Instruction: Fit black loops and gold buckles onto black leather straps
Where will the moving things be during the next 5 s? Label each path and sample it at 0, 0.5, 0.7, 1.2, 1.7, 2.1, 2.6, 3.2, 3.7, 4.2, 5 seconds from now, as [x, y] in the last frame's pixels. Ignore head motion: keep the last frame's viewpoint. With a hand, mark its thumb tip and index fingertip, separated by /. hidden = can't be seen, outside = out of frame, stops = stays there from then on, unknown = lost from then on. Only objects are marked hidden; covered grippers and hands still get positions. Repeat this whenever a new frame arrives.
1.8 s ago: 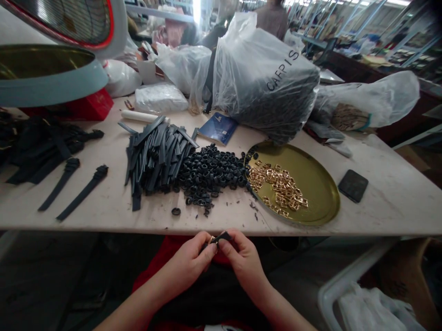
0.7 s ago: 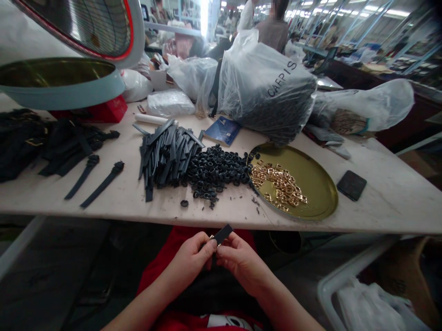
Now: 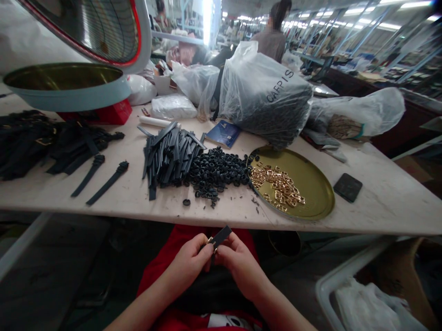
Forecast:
black leather strap: [218, 238] [205, 231] [189, 221] [175, 217] [200, 231] [210, 237] [210, 237] [215, 248] [205, 251] [212, 258] [101, 172]
gold buckle: [213, 245] [195, 227] hidden hidden hidden [207, 239] hidden hidden hidden hidden hidden
black loop: [186, 202] [186, 202] [186, 202] [188, 206] [205, 228] [214, 236] [212, 232] hidden hidden hidden hidden
left hand: [215, 244]/[210, 257] [203, 230]/[195, 238] [187, 217]/[189, 217] [175, 214]/[176, 218] [205, 232]/[203, 241] [210, 240]/[210, 232] [213, 234]/[208, 235] [216, 244]/[216, 238] [211, 253]/[207, 261] [208, 271]/[207, 286] [105, 164]/[105, 166]
right hand: [216, 250]/[216, 241] [202, 229]/[204, 234] [196, 203]/[193, 213] [185, 210]/[191, 209] [205, 227]/[209, 223] [224, 224]/[216, 234] [215, 229]/[219, 234] [220, 240]/[217, 242] [214, 247]/[210, 248] [218, 257]/[210, 259] unknown

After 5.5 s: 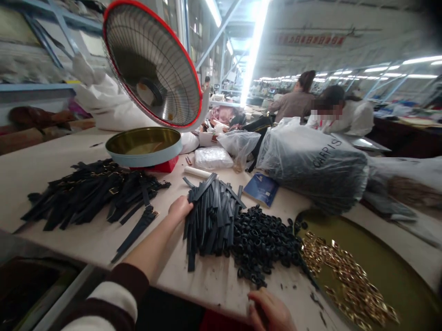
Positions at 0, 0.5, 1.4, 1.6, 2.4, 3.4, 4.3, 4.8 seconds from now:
black leather strap: [193, 200] [222, 277] [284, 308] [286, 317] outside [277, 330] outside outside
black loop: hidden hidden [296, 295] [300, 304] outside hidden hidden hidden
left hand: [193, 202]/[190, 198] [225, 275]/[231, 259] [287, 306]/[288, 322] [284, 312]/[282, 329] outside outside outside outside
right hand: [252, 306]/[246, 299] [271, 283]/[267, 279] [303, 298]/[300, 299] [305, 304]/[302, 303] outside outside [343, 301]/[339, 299] [330, 284]/[332, 286]

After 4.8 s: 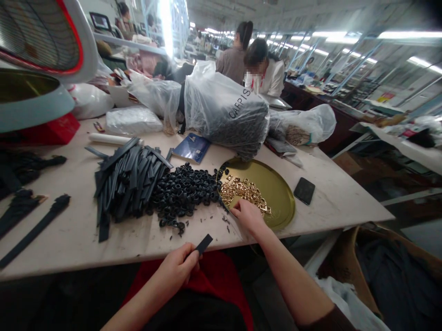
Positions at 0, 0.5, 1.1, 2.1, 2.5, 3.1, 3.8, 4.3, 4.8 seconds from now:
black leather strap: [200, 248] [192, 257] [189, 271] [190, 275] [192, 278] [195, 276] [177, 247] [174, 250] [177, 273]
gold buckle: [231, 210] [217, 228] [199, 257] [190, 275] [186, 280] [189, 280] hidden hidden hidden
black loop: hidden hidden hidden hidden hidden hidden [189, 213] [191, 227] [188, 261]
left hand: [201, 252]/[197, 265] [195, 263]/[191, 276] [187, 276]/[183, 294] [191, 283]/[196, 288] [190, 287]/[189, 294] [197, 284]/[185, 297] [180, 248]/[177, 262] [176, 253]/[176, 265] [181, 274]/[188, 280]
right hand: [234, 210]/[236, 210] [218, 225]/[219, 224] [204, 253]/[205, 249] [194, 271]/[192, 266] [191, 278]/[193, 279] [193, 277]/[199, 278] [191, 217]/[188, 219] [192, 229]/[191, 229] [189, 260]/[197, 263]

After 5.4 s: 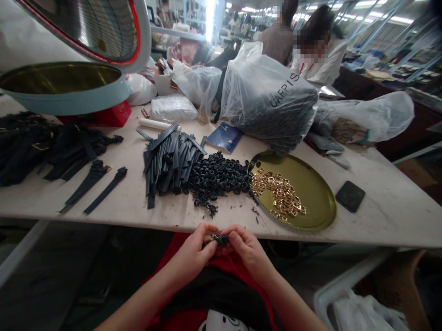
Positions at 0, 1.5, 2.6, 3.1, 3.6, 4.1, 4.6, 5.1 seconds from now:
black leather strap: [217, 240] [224, 269] [93, 188] stops
black leather strap: hidden hidden [141, 169] [169, 198] [202, 231] [194, 234] [208, 222] [226, 237]
black loop: hidden hidden hidden hidden hidden [224, 205] [222, 213] [222, 239]
left hand: [219, 242]/[219, 234] [229, 280]/[229, 276] [141, 173]/[138, 170] [159, 208]/[166, 210] [206, 234]/[205, 242] [204, 223]/[206, 226] [210, 224]/[212, 234] [221, 241]/[223, 233]
right hand: [229, 233]/[224, 239] [229, 270]/[229, 269] [208, 218]/[202, 214] [213, 205]/[209, 201] [225, 208]/[221, 207] [224, 206]/[222, 206] [223, 212]/[225, 214] [220, 248]/[221, 238]

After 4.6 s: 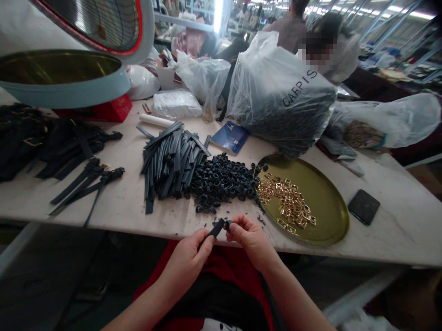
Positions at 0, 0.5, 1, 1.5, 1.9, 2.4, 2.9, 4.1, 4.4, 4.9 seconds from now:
black leather strap: [211, 235] [232, 255] [236, 235] [236, 219] [220, 234] [222, 261] [225, 260] [229, 285] [224, 267] [221, 223]
black loop: [227, 225] [228, 257] hidden hidden hidden hidden hidden hidden hidden hidden
gold buckle: hidden hidden [263, 191] [253, 213] [231, 238] [241, 248] [236, 253] [218, 287] [219, 264] hidden
left hand: [214, 238]/[215, 249] [227, 261]/[228, 248] [237, 236]/[228, 248] [244, 226]/[241, 226] [230, 243]/[229, 243] [224, 267]/[225, 269] [223, 267]/[227, 273] [229, 295]/[218, 308] [227, 272]/[220, 263] [224, 225]/[222, 233]
right hand: [229, 225]/[231, 226] [226, 269]/[226, 255] [266, 196]/[265, 196] [256, 208]/[257, 209] [234, 247]/[234, 254] [247, 254]/[247, 251] [241, 251]/[239, 242] [227, 287]/[232, 289] [230, 268]/[226, 270] [237, 210]/[236, 216]

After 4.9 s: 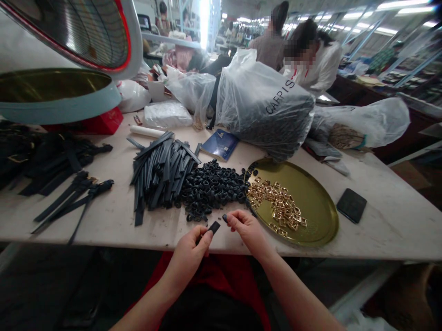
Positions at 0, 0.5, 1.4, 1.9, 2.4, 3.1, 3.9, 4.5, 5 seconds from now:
black leather strap: [211, 231] [212, 265] [218, 285] [220, 278] [213, 282] [224, 324] [226, 259] [214, 233] [205, 245]
gold buckle: hidden hidden hidden [210, 280] hidden hidden hidden [241, 229] hidden
black loop: [226, 218] [218, 266] [219, 284] [217, 280] hidden hidden hidden hidden hidden
black leather strap: hidden hidden hidden hidden hidden hidden hidden [172, 183] [212, 273]
left hand: [213, 233]/[212, 241] [213, 270]/[208, 287] unknown
right hand: [226, 217]/[226, 223] [224, 268]/[225, 261] [222, 292]/[220, 277] [229, 274]/[217, 275] [219, 283]/[215, 288] [231, 324]/[229, 325] [232, 256]/[226, 252] [236, 228]/[236, 223] [222, 242]/[223, 247]

